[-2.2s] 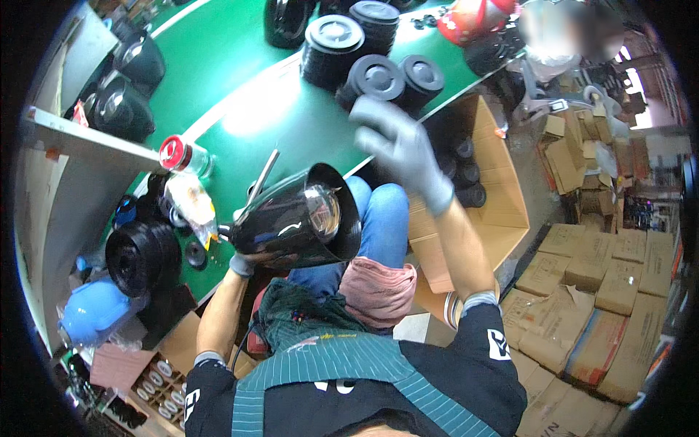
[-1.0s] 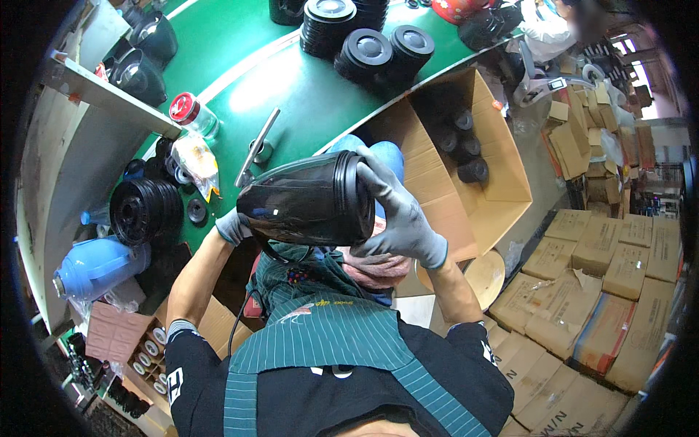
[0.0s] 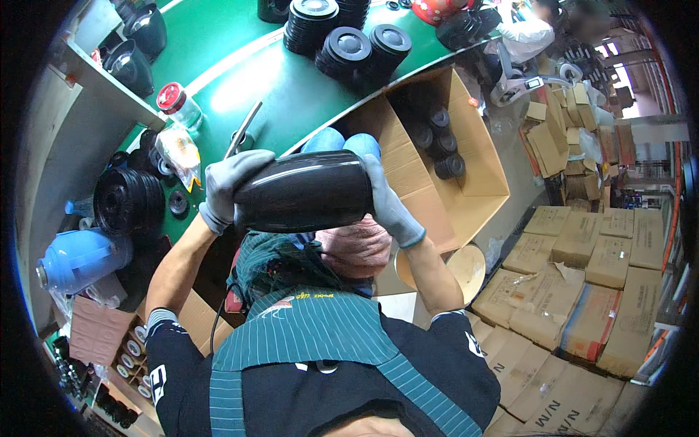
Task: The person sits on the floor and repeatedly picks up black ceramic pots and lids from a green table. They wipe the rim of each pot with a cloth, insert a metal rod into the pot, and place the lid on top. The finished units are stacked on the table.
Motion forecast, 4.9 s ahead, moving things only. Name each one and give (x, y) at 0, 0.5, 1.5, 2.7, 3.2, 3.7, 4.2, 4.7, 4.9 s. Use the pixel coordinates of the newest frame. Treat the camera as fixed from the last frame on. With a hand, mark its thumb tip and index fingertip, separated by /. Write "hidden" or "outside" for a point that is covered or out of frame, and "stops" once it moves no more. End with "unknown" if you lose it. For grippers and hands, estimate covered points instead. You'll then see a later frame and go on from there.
glossy black thermos jug: (304, 192) (296, 190) (303, 186) (298, 212) (365, 218) (367, 204) (385, 221) (329, 230) (327, 227)
round black plastic lid: (367, 188) (363, 181) (379, 180) (370, 208) hidden hidden hidden (336, 202) (339, 202)
left hand: (264, 181)/(268, 153) (259, 187)/(261, 167) (274, 186)/(275, 156) (265, 199)/(269, 165) (338, 235)/(340, 169) (375, 259)/(362, 214) (365, 268)/(350, 241) (283, 200)/(280, 188) (244, 143)/(228, 127)
right hand: (369, 167)/(353, 159) (379, 197)/(358, 138) (382, 176)/(363, 141) (380, 187)/(349, 165) (393, 189)/(370, 178) (357, 219)/(395, 194) (374, 238)/(395, 211) (322, 214)/(343, 176) (367, 192)/(370, 158)

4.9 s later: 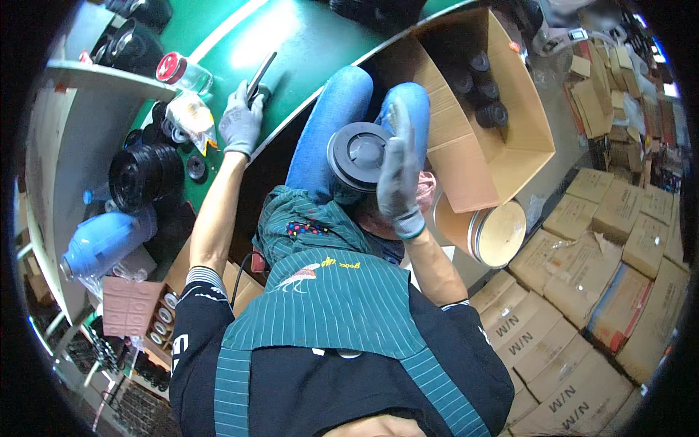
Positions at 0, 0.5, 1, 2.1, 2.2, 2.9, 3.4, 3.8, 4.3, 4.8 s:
glossy black thermos jug: (356, 180) (341, 198) stops
round black plastic lid: (363, 154) (374, 158) (377, 160) (348, 163) (348, 163) (348, 160) (348, 159) (344, 176) (342, 188) (345, 183)
metal T-handle wrench: (257, 85) (426, 112) (448, 111) (356, 118) (356, 119) (361, 140) (363, 150) (360, 183) (364, 214) (335, 189)
left hand: (262, 97)/(243, 83) (359, 145)/(368, 111) (367, 140)/(340, 96) (440, 101)/(439, 126) (438, 99)/(440, 117) (348, 155)/(331, 153) (355, 155)/(320, 156) (343, 160)/(311, 161) (318, 138)/(313, 139) (344, 111)/(322, 129)
right hand: (393, 142)/(397, 103) (428, 101)/(402, 89) (397, 94)/(371, 85) (330, 255)/(344, 230) (340, 260)/(341, 230) (393, 72)/(331, 63) (339, 66)/(317, 74) (357, 81)/(369, 101) (414, 140)/(411, 161) (423, 169)/(413, 194)

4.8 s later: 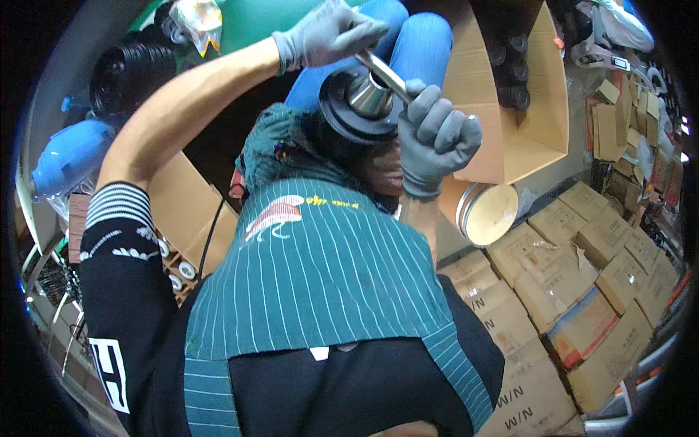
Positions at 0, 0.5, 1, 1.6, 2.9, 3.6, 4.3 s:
glossy black thermos jug: (341, 133) (341, 133) (351, 123) (354, 132) (354, 132) (354, 132) (349, 119)
round black plastic lid: (360, 106) (371, 108) (367, 90) (374, 108) (354, 99) (363, 102) (357, 88)
metal T-handle wrench: (380, 76) (394, 80) (289, 4) (392, 77) (358, 58) (385, 75) outside
left hand: (378, 28)/(346, 42) (392, 38)/(377, 40) (267, 14)/(280, 31) (357, 85)/(346, 63) (365, 87)/(335, 63) (352, 85)/(381, 58) (271, 14)/outside
right hand: (452, 114)/(434, 138) (467, 130)/(437, 156) (344, 146)/(382, 85) (480, 105)/(462, 63) (408, 2)/(402, 31) (479, 87)/(451, 95) (344, 137)/(397, 69)

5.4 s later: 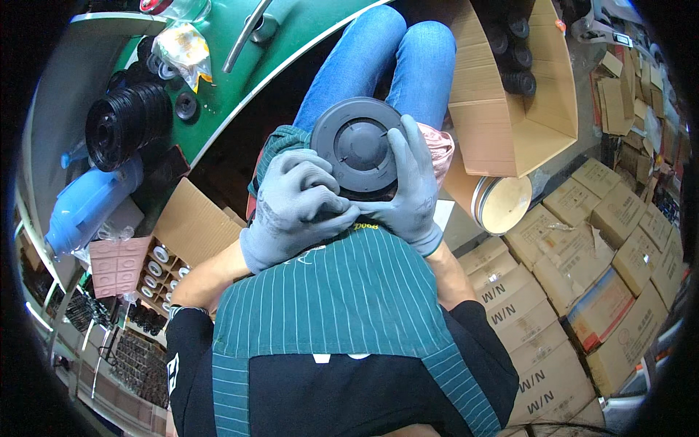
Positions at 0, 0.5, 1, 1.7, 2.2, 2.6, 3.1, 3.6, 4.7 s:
glossy black thermos jug: (355, 158) (372, 105) outside hidden hidden hidden hidden hidden hidden
round black plastic lid: (359, 145) (373, 127) outside hidden hidden hidden hidden hidden hidden
glossy black thermos jug: hidden hidden hidden hidden hidden outside (327, 39) (273, 59) (325, 83)
round black plastic lid: hidden hidden outside outside outside outside outside outside (407, 78)
left hand: (350, 215)/(341, 206) (276, 132)/(283, 118) (271, 21)/outside unknown
right hand: (346, 203)/(389, 131) (356, 179)/(416, 116) (396, 32)/(368, 22) (381, 35)/(344, 43) (373, 31)/(342, 36) outside (387, 67)/(406, 18) outside (425, 53)/(380, 46)

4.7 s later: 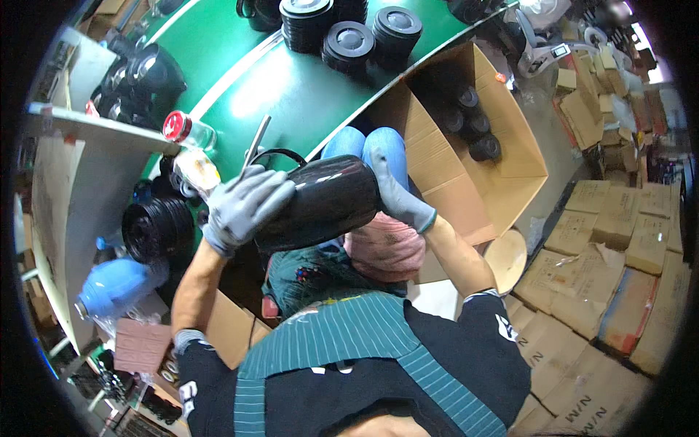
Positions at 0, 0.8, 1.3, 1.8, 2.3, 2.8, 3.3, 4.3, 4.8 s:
glossy black thermos jug: (311, 203) (311, 223) (300, 208) (316, 228) (312, 230) (324, 259) (327, 255) (344, 236) (385, 230)
round black plastic lid: (371, 188) (387, 209) (372, 194) (390, 222) (395, 243) (354, 244) (366, 240) (417, 234) (433, 195)
left hand: (268, 198)/(276, 172) (270, 220)/(274, 186) (260, 208)/(259, 178) (274, 215)/(274, 190) (277, 220)/(284, 200) (297, 269)/(325, 259) (296, 252)/(315, 221) (272, 207)/(274, 177) (335, 243)/(346, 208)
right hand: (380, 164)/(347, 167) (373, 201)/(358, 159) (405, 190)/(376, 151) (385, 236)/(397, 193) (391, 288)/(385, 209) (340, 217)/(314, 222) (349, 210)/(326, 196) (426, 251)/(412, 185) (408, 201)/(402, 174)

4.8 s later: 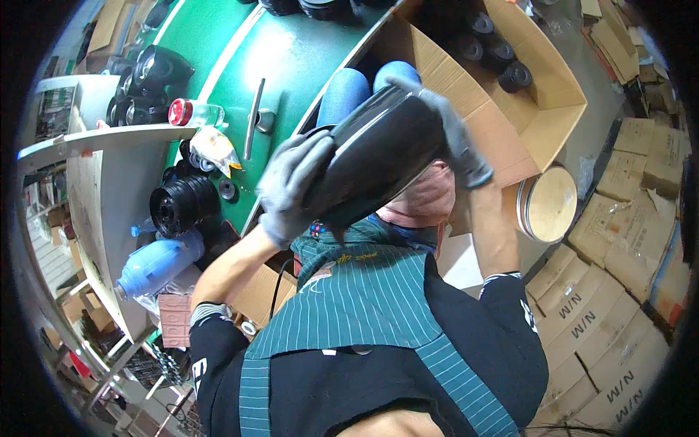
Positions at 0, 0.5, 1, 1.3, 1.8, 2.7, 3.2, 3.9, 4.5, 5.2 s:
metal T-handle wrench: (256, 119) (257, 110) (355, 126) (358, 119) (251, 107) (253, 111) (358, 135) (363, 146) (354, 155) (372, 160)
glossy black thermos jug: (374, 156) (370, 179) (357, 183) (357, 183) (352, 188) (359, 202) stops
round black plastic lid: (428, 109) (374, 138) (353, 156) (362, 157) (349, 153) (351, 156) (360, 166) (374, 164) (354, 178) (359, 180)
left hand: (331, 181)/(326, 139) (264, 116)/(250, 105) (344, 142)/(355, 108) (352, 153)/(348, 102) (258, 114)/(243, 97) (258, 125)/(242, 113) (344, 152)/(344, 132) (390, 185)/(368, 113) (328, 107)/(344, 109) (419, 116)/(436, 107)
right hand: (405, 123)/(390, 95) (349, 145)/(364, 119) (438, 95)/(396, 84) (370, 109)/(358, 83) (361, 195)/(352, 132) (419, 134)/(391, 104) (412, 76)/(379, 73) (353, 80)/(329, 83) (427, 157)/(404, 178) (343, 268)/(350, 251)

